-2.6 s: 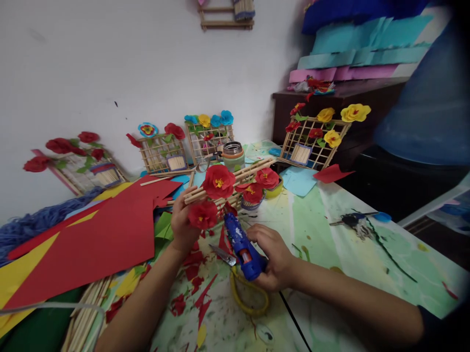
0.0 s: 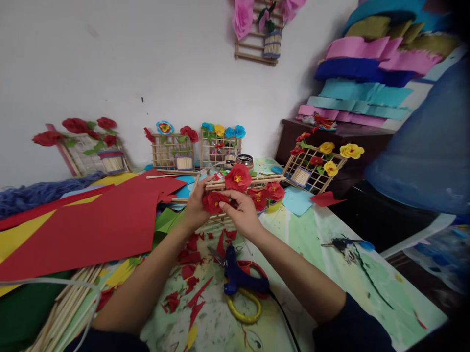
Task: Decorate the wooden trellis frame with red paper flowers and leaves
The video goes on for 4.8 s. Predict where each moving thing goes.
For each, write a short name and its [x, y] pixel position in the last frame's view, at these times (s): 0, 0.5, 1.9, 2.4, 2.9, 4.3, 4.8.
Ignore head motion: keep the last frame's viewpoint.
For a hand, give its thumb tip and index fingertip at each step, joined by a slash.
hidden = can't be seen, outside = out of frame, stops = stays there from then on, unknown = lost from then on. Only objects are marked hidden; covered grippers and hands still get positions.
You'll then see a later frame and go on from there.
small red paper scrap: [231, 236] [231, 236] [231, 236] [231, 236] [229, 239] [274, 229] [290, 235]
right hand: [219, 204]/[215, 196] [216, 209]/[211, 203] [247, 289]/[242, 274] [249, 288]/[245, 273] [227, 238]/[229, 240] [272, 242]/[270, 236] [242, 286]/[243, 273]

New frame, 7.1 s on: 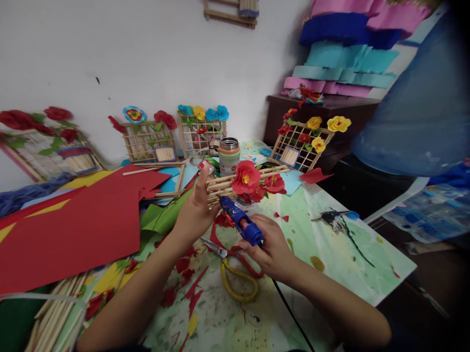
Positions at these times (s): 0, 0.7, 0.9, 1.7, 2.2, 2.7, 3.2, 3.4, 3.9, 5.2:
wooden trellis frame with red flowers: [244, 186] [244, 186] [243, 186] [243, 185] [234, 183] [226, 184] [224, 184] [224, 183] [224, 183] [225, 178]
blue hot glue gun: [241, 222] [238, 224] [240, 223] [244, 220] [265, 234] [289, 233] [274, 258] stops
red paper flower: [222, 219] [222, 219] [222, 219] [222, 219] [222, 219] [222, 219] [222, 219] [222, 219] [222, 219] [204, 209]
left hand: [226, 203]/[207, 166] [225, 203]/[207, 167] [225, 202]/[206, 165] [225, 202]/[205, 164] [219, 198]/[197, 161] [215, 195]/[191, 159] [213, 194]/[189, 158] [213, 193]/[188, 158] [215, 192]/[187, 157] [219, 201]/[188, 157]
right hand: [236, 240]/[245, 240] [234, 242]/[242, 243] [236, 240]/[246, 244] [239, 237]/[251, 242] [265, 264]/[256, 248] [289, 241]/[298, 242] [259, 217]/[253, 214] [235, 217]/[230, 217] [232, 214]/[232, 216] [217, 197]/[218, 198]

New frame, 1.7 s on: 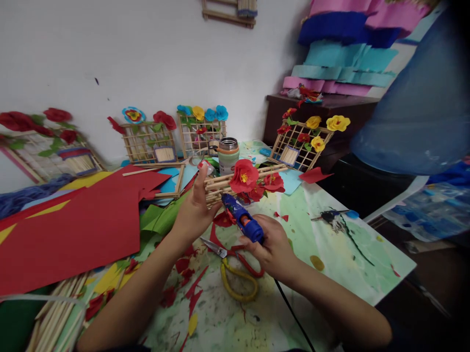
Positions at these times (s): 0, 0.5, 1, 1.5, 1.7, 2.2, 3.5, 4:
wooden trellis frame with red flowers: [242, 185] [233, 183] [225, 184] [223, 184] [223, 183] [224, 183] [224, 178] [223, 177]
blue hot glue gun: [242, 219] [262, 233] [288, 233] [272, 257] stops
red paper flower: [223, 218] [223, 218] [223, 218] [223, 218] [223, 218] [223, 218] [203, 209] [204, 206]
left hand: [224, 202]/[204, 164] [218, 198]/[196, 161] [214, 195]/[189, 159] [212, 194]/[187, 158] [212, 193]/[187, 158] [214, 192]/[186, 157] [219, 200]/[187, 157] [219, 200]/[189, 160]
right hand: [238, 236]/[250, 242] [263, 263]/[255, 247] [289, 240]/[297, 241] [259, 217]/[252, 214] [234, 216]/[229, 217] [231, 214]/[231, 216] [216, 196]/[217, 197] [216, 196]/[215, 194]

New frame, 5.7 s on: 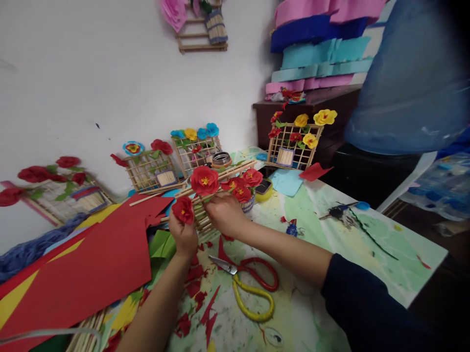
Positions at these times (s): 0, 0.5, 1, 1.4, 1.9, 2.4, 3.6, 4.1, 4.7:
red paper flower: [183, 209] [186, 206] [189, 205] [189, 203] [191, 203] [193, 200] [176, 196] stops
left hand: [192, 208]/[187, 202] [192, 206]/[185, 201] [194, 206]/[185, 200] [196, 205]/[185, 198] [198, 205]/[187, 196] [198, 203]/[191, 196] [192, 199]/[184, 196] [187, 200]/[185, 198] [193, 201]/[184, 205]
right hand: [209, 211]/[209, 212] [206, 210]/[209, 212] [205, 211]/[209, 212] [236, 197]/[235, 197] [237, 191]/[238, 195] [209, 209]/[203, 204] [200, 203]/[201, 200] [200, 202]/[201, 202] [197, 203]/[197, 203]

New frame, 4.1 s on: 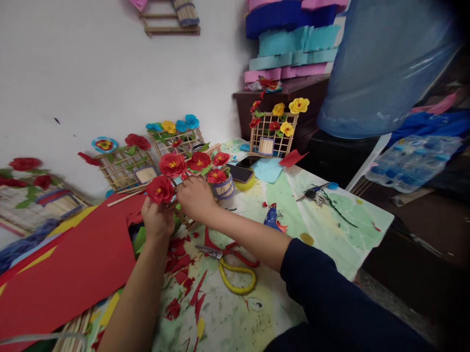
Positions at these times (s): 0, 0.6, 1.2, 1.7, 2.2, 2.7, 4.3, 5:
left hand: [166, 192]/[164, 190] [173, 193]/[164, 198] [176, 194]/[166, 196] [175, 199]/[166, 188] [167, 198]/[162, 187] [163, 199]/[158, 191] [155, 200]/[160, 206] [205, 246]/[204, 245]
right hand: [180, 193]/[181, 193] [178, 194]/[178, 195] [177, 195]/[178, 195] [180, 196]/[180, 193] [201, 189]/[205, 188] [227, 172]/[222, 171] [227, 170]/[225, 170] [195, 255]/[182, 246]

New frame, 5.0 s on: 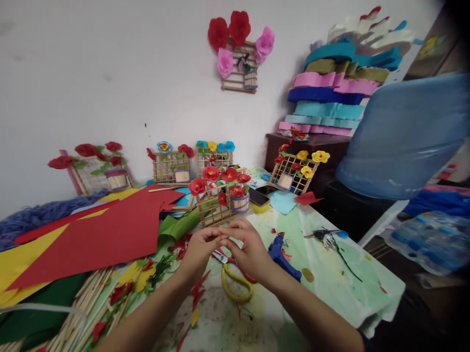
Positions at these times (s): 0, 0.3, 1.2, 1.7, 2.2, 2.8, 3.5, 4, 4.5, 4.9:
left hand: [228, 237]/[226, 238] [220, 248]/[219, 251] [215, 264]/[213, 265] [217, 264]/[213, 268] [220, 279]/[220, 283] [215, 273]/[217, 276] [214, 270]/[215, 262] [215, 272]/[214, 259] [216, 273]/[212, 257] [214, 272]/[211, 255]
right hand: [222, 240]/[215, 230] [215, 251]/[215, 248] [216, 262]/[216, 267] [219, 263]/[218, 268] [228, 259]/[229, 270] [221, 260]/[219, 267] [217, 271]/[213, 278] [222, 259]/[219, 267] [215, 272]/[213, 278] [215, 272]/[214, 280]

